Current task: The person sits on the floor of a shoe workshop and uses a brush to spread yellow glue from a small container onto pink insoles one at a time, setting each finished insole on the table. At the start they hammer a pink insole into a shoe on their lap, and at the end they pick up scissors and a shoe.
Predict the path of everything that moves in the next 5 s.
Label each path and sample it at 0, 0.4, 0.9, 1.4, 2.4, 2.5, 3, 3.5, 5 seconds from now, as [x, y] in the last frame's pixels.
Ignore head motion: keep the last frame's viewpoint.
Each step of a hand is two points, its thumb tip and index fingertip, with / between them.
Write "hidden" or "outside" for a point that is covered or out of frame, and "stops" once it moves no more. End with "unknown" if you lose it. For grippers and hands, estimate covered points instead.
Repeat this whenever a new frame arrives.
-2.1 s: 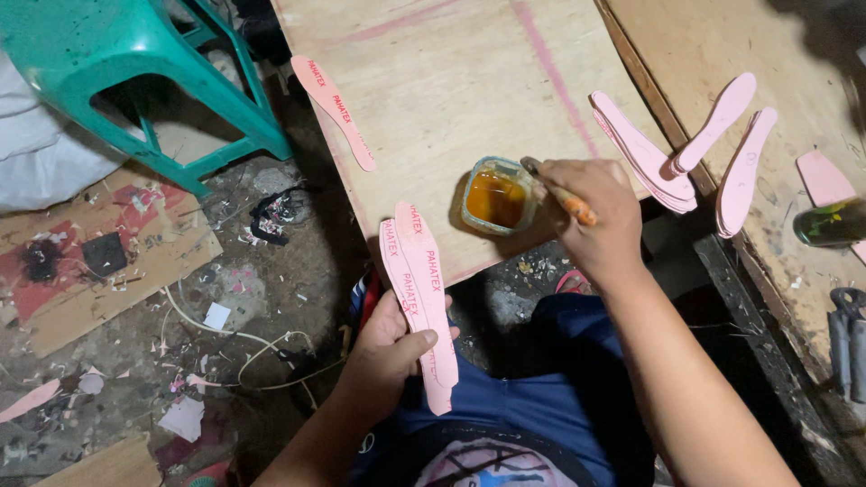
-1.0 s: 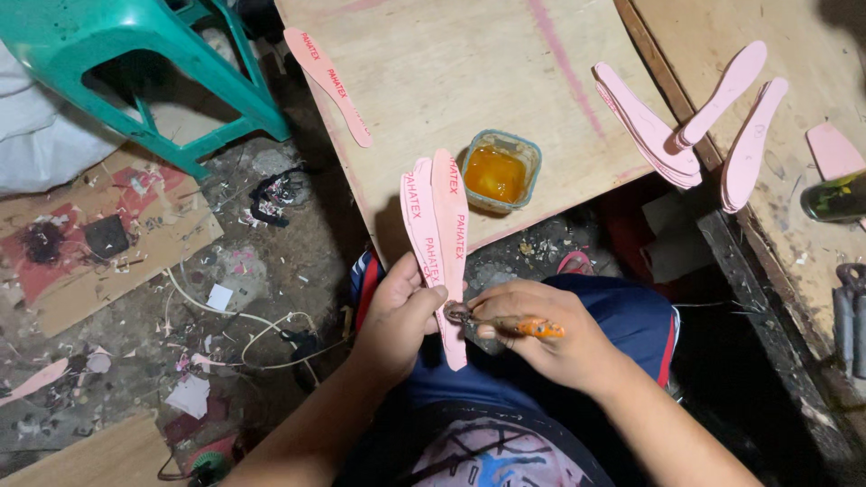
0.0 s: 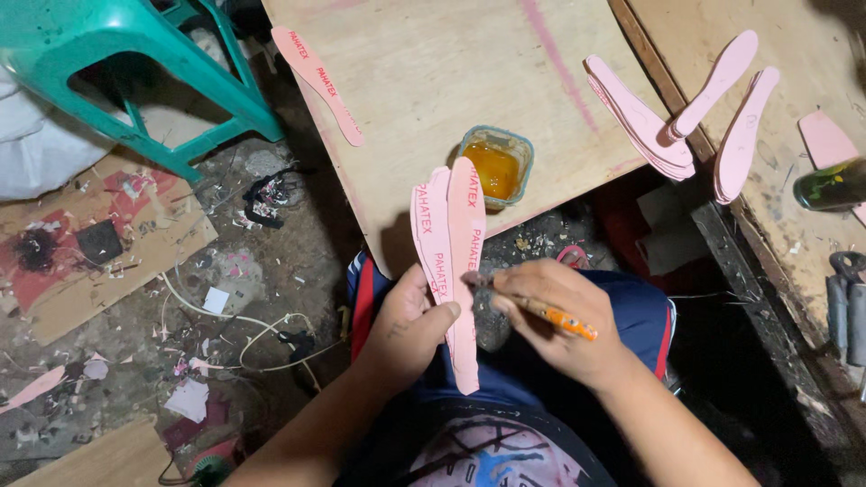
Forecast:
glue brush with orange handle: [533, 307] [519, 325] [516, 330] [549, 188] [540, 253] [526, 281] [522, 296] [580, 291] [558, 281]
stack of pink printed insoles: [445, 271] [434, 270] [435, 286] [435, 276] [434, 279] [424, 272] [418, 241] [342, 91] [447, 321]
left hand: [456, 307]/[468, 264] [445, 307]/[460, 256] [436, 318]/[456, 273] [435, 311]/[453, 267] [436, 311]/[451, 269] [429, 306]/[444, 265] [424, 271]/[433, 230] [367, 94]/[341, 79] [448, 343]/[456, 278]
right hand: [498, 302]/[504, 285] [487, 305]/[491, 282] [489, 306]/[491, 283] [527, 200]/[532, 179] [513, 267]/[514, 251] [509, 286]/[507, 272] [505, 313]/[501, 295] [562, 303]/[560, 284] [527, 288]/[530, 264]

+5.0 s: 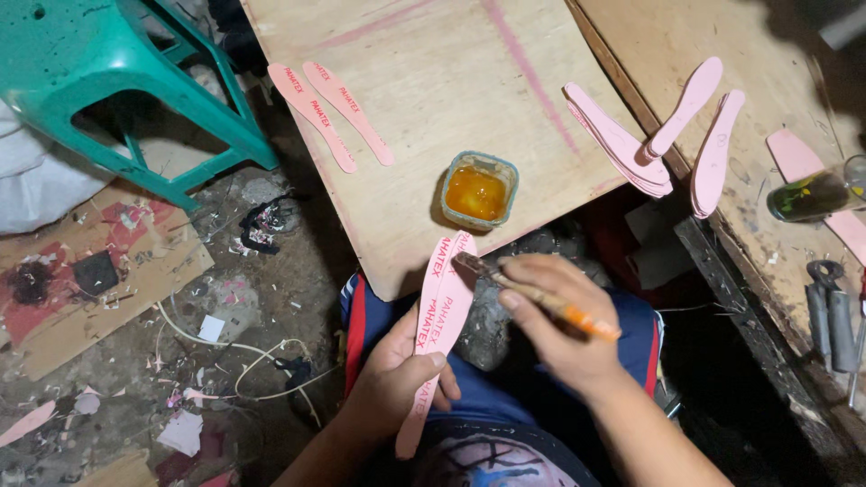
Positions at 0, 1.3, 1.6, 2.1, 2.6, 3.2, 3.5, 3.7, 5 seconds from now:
glue brush with orange handle: [539, 296] [508, 307] [511, 312] [502, 184] [526, 231] [497, 313] [487, 354] [505, 354] [472, 300]
stack of pink printed insoles: [436, 338] [435, 322] [425, 324] [406, 301] [421, 295] [438, 278] [411, 273] [395, 266] [419, 320]
left hand: [436, 360]/[444, 297] [438, 350]/[453, 293] [425, 349]/[442, 300] [410, 309]/[423, 293] [420, 338]/[430, 297] [436, 334]/[442, 280] [422, 310]/[427, 282] [413, 297]/[414, 266] [421, 336]/[435, 317]
right hand: [510, 304]/[512, 280] [484, 312]/[484, 299] [491, 307]/[493, 296] [494, 195]/[494, 187] [510, 243]/[507, 232] [476, 325]/[475, 309] [470, 368]/[468, 348] [479, 368]/[479, 351] [459, 304]/[458, 291]

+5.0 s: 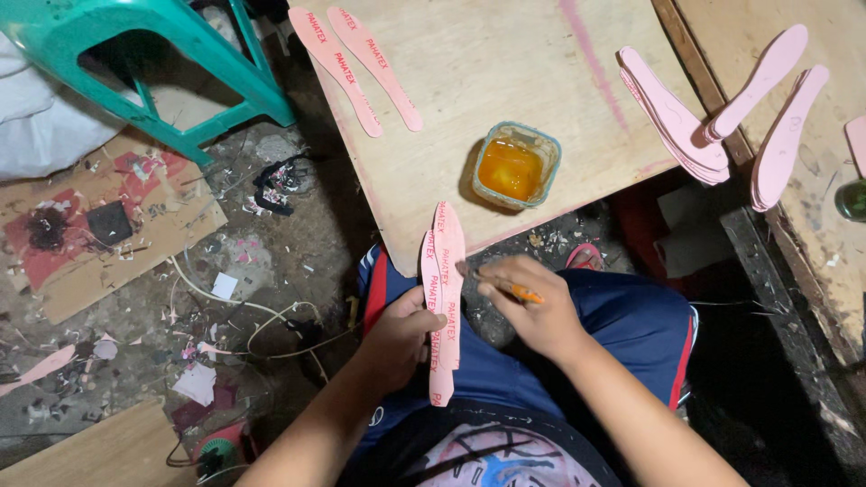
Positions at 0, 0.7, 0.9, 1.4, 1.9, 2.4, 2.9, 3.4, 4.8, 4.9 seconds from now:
glue brush with orange handle: [501, 284] [599, 312] [603, 312] [579, 190] [600, 197] [561, 303] [580, 271] [528, 290] [456, 253] [462, 265]
stack of pink printed insoles: [441, 300] [397, 75] [389, 76] [387, 140] [425, 285] [467, 317] [452, 316] [441, 299] [443, 247] [442, 248]
left hand: [443, 318]/[457, 298] [424, 80]/[406, 68] [412, 91]/[395, 86] [408, 153]/[397, 131] [412, 275]/[443, 252] [468, 330]/[489, 280] [453, 323]/[480, 295] [441, 296]/[465, 269] [434, 324]/[443, 305] [433, 324]/[442, 305]
right hand: [487, 288]/[487, 274] [580, 316]/[579, 299] [587, 314]/[583, 299] [564, 202]/[571, 185] [593, 198]/[591, 182] [526, 294]/[530, 274] [536, 282]/[539, 268] [509, 289]/[505, 272] [456, 261]/[447, 247] [462, 270]/[454, 258]

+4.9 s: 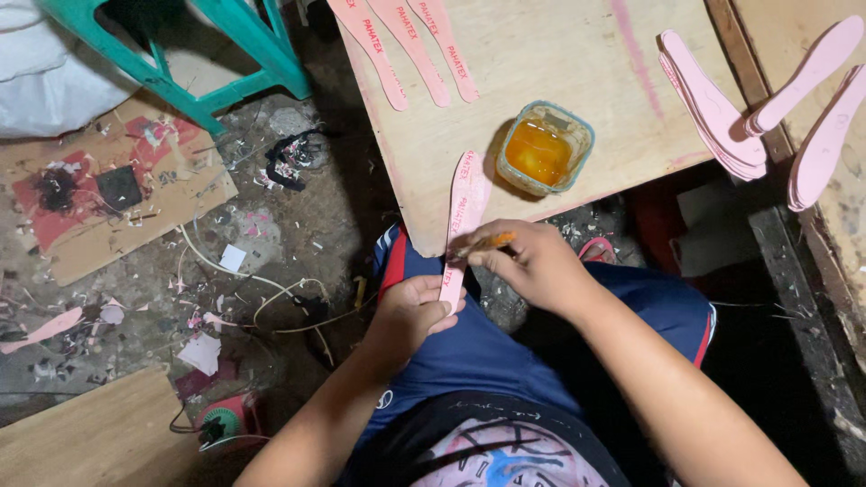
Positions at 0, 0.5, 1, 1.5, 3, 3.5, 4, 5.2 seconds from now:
glue brush with orange handle: [483, 245] [503, 258] [487, 321] [505, 340] [592, 310] [597, 148] [568, 335] [579, 288]
stack of pink printed insoles: [460, 229] [463, 227] [464, 226] [454, 235] [394, 223] [410, 214] [421, 197] [471, 240]
left hand: [446, 304]/[456, 286] [446, 304]/[455, 283] [426, 281]/[452, 280] [441, 294]/[452, 288] [449, 267]/[455, 251] [450, 278]/[459, 250] [463, 270]/[475, 247] [489, 309]/[502, 279]
right hand: [482, 249]/[475, 237] [495, 271]/[494, 257] [479, 335]/[473, 313] [495, 350]/[491, 332] [572, 311]/[577, 298] [576, 158]/[589, 146] [547, 345]/[552, 329] [570, 308]/[559, 288]

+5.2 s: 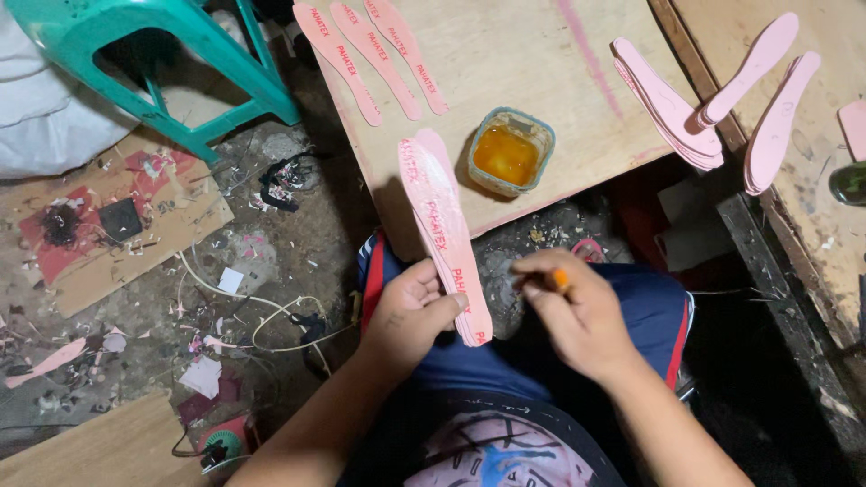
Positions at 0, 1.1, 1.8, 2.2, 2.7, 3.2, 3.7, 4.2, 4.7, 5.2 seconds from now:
glue brush with orange handle: [544, 275] [500, 62] [545, 111] [565, 124] [519, 283] [524, 292] [574, 168] [572, 157] [468, 209] [466, 260]
stack of pink printed insoles: [442, 238] [368, 268] [372, 280] [388, 290] [437, 299] [432, 302] [432, 269] [435, 263] [440, 252] [442, 249]
pink printed insole: hidden [431, 17] [430, 56] stops
left hand: [463, 302]/[475, 273] [391, 293]/[389, 269] [391, 311]/[390, 266] [385, 302]/[411, 266] [435, 318]/[457, 262] [431, 318]/[454, 263] [426, 272]/[443, 242] [417, 327]/[430, 311] [428, 317]/[439, 304] [426, 313]/[438, 300]
right hand: [537, 294]/[526, 277] [470, 52]/[469, 65] [531, 113]/[530, 106] [549, 138]/[554, 115] [497, 289]/[503, 263] [501, 277]/[506, 257] [550, 179]/[550, 162] [554, 171]/[559, 152] [457, 224]/[456, 215] [464, 263]/[461, 252]

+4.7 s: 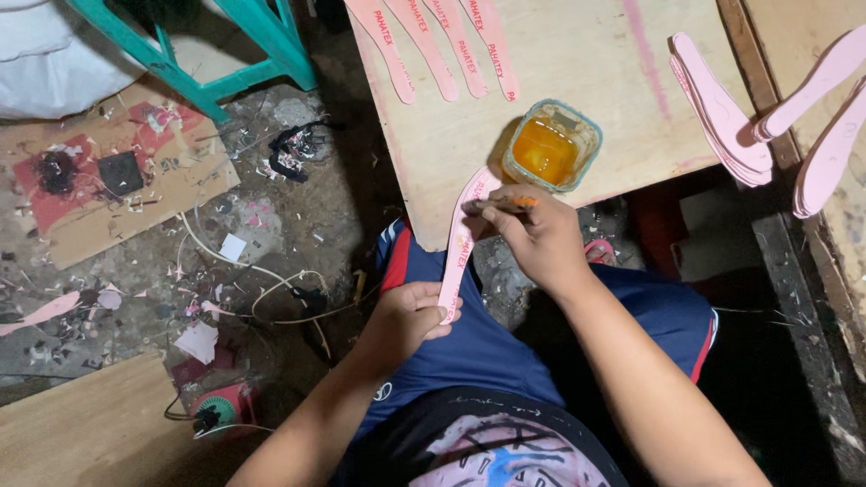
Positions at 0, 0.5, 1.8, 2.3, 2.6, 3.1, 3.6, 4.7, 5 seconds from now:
glue brush with orange handle: [502, 204] [495, 257] [525, 232] [482, 276] [489, 310] [518, 276] [502, 281] [610, 168] [608, 48]
stack of pink printed insoles: [461, 243] [465, 241] [462, 211] stops
pink printed insole: hidden hidden hidden hidden hidden hidden [471, 210] [538, 78] [526, 14]
left hand: [444, 309]/[455, 297] [443, 306]/[455, 293] [446, 289]/[455, 277] [443, 282]/[453, 275] [439, 278]/[454, 275] [453, 284]/[465, 280] stops
right hand: [490, 218]/[489, 209] [492, 261]/[491, 249] [521, 238]/[524, 224] [485, 290]/[475, 272] [487, 323]/[484, 304] [509, 299]/[507, 282] [476, 299]/[488, 288] [567, 181]/[571, 165] [573, 55]/[573, 48]

